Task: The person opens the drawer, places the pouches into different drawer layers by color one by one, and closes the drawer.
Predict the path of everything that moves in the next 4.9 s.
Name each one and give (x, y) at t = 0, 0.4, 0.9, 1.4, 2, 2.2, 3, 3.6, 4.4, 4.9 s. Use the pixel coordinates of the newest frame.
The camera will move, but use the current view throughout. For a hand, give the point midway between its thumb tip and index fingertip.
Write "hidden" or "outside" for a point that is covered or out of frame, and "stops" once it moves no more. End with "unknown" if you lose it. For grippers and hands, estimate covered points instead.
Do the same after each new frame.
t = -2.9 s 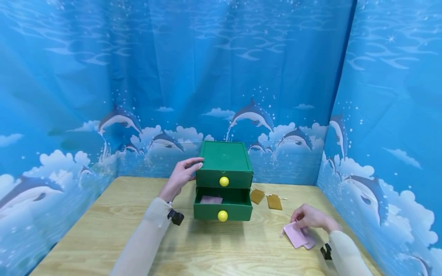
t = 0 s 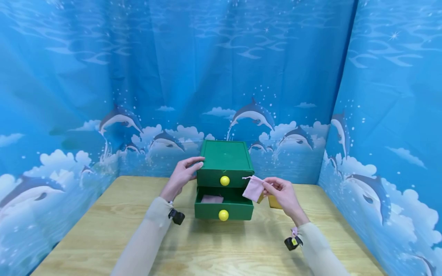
pink drawstring pouch: (253, 189) (246, 192) (236, 193) (227, 197) (225, 200) stops
right hand: (262, 183) (252, 185) (243, 187) (232, 193) (228, 192) (231, 190) (249, 189) (260, 197) (274, 210) (285, 217)

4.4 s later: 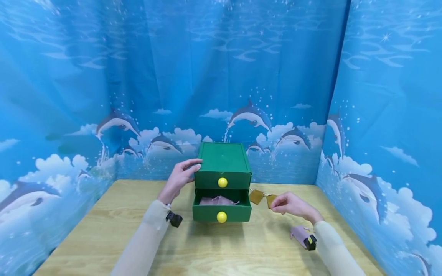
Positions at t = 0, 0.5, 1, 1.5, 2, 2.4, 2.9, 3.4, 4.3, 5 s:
pink drawstring pouch: (300, 236) (300, 236) (300, 236) (302, 236) (294, 233) (290, 231) (278, 228) (265, 216) (264, 197) (251, 191)
right hand: (272, 211) (284, 217) (293, 228) (297, 231) (291, 228) (286, 224) (274, 219) (266, 206) (268, 187) (257, 183)

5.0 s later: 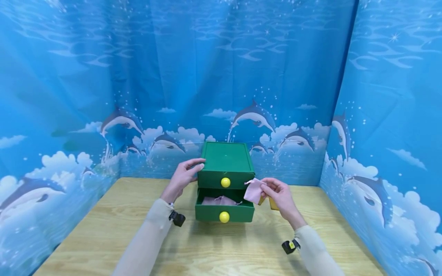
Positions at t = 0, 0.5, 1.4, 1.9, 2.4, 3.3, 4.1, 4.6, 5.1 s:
pink drawstring pouch: (254, 192) (242, 190) (234, 199) (238, 199) (238, 199) (238, 199) (238, 199) (238, 199) hidden
green drawer with yellow knob: (224, 212) (224, 212) (224, 212) (224, 212) (224, 212) (224, 212) (224, 209) (224, 204) (224, 200)
right hand: (260, 184) (248, 183) (238, 192) (244, 188) (242, 193) (225, 215) (221, 215) (221, 209) (221, 203)

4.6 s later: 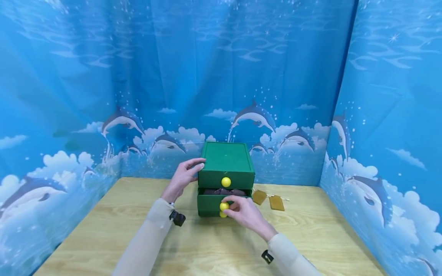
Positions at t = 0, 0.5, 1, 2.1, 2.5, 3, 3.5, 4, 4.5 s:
right hand: (221, 208) (221, 203) (222, 199) (227, 207) (224, 215) (221, 214) (221, 215) (220, 220) (220, 225)

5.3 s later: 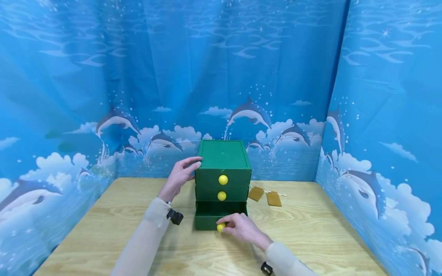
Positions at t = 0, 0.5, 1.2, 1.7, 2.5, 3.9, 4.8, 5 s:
right hand: (218, 229) (218, 233) (217, 234) (224, 227) (238, 210) (264, 198) (272, 197) (272, 200)

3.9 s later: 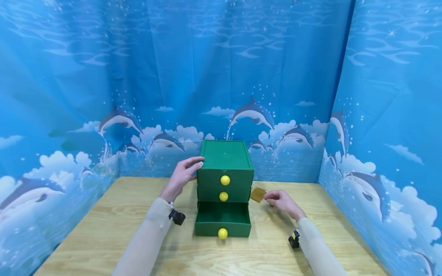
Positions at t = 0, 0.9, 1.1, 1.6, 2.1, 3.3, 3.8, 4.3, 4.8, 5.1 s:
mustard-brown drawstring pouch: (272, 202) (275, 200) (275, 203) (276, 208) (278, 213) (267, 208) (263, 207) (255, 207) (242, 211) (237, 211)
right hand: (266, 199) (274, 198) (275, 201) (276, 206) (277, 206) (269, 198) (265, 196) (256, 198) (243, 201) (239, 202)

